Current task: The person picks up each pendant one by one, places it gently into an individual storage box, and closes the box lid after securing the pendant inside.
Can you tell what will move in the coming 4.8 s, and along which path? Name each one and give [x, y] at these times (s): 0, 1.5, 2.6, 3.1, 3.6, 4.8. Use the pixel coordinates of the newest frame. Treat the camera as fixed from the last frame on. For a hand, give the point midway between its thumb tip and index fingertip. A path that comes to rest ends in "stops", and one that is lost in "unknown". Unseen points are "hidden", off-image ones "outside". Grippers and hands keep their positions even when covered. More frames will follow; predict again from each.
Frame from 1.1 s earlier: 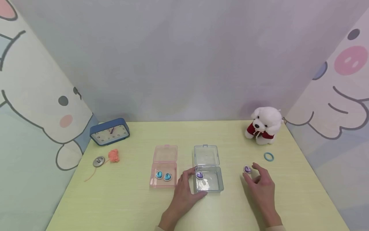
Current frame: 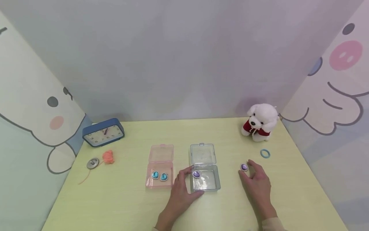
purple heart pendant: [244, 167] [243, 168] [229, 170] [218, 173] [214, 174] [209, 176]
right hand: [247, 168] [245, 169] [231, 173] [220, 176] [214, 178] [210, 179]

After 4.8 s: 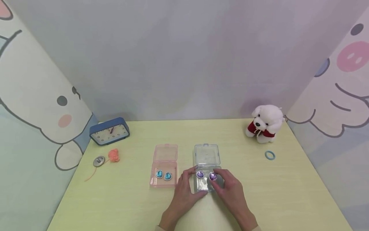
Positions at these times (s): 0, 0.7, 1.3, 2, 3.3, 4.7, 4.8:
clear blue storage box: [208, 170] [208, 170] [208, 170] [209, 170] [209, 170] [209, 177] [210, 178]
right hand: [213, 179] [213, 179] [213, 179] [213, 179] [217, 159] [226, 167] [224, 169]

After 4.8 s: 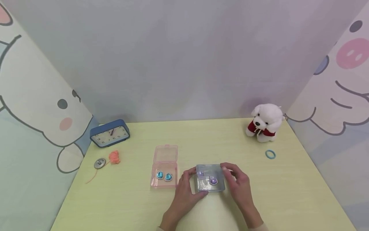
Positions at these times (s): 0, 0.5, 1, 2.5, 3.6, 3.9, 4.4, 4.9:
left hand: [203, 184] [202, 182] [202, 182] [202, 182] [162, 178] stops
right hand: [224, 169] [216, 180] [213, 183] [213, 183] [189, 163] [187, 155] [181, 153] [175, 156]

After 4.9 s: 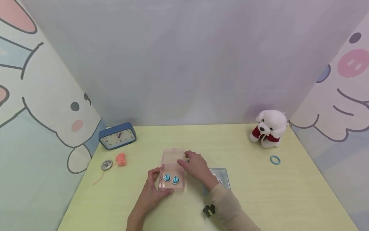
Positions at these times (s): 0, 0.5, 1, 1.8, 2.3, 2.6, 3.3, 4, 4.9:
right hand: [181, 159] [180, 158] [180, 158] [177, 168] [174, 174] [173, 177] [172, 179] stops

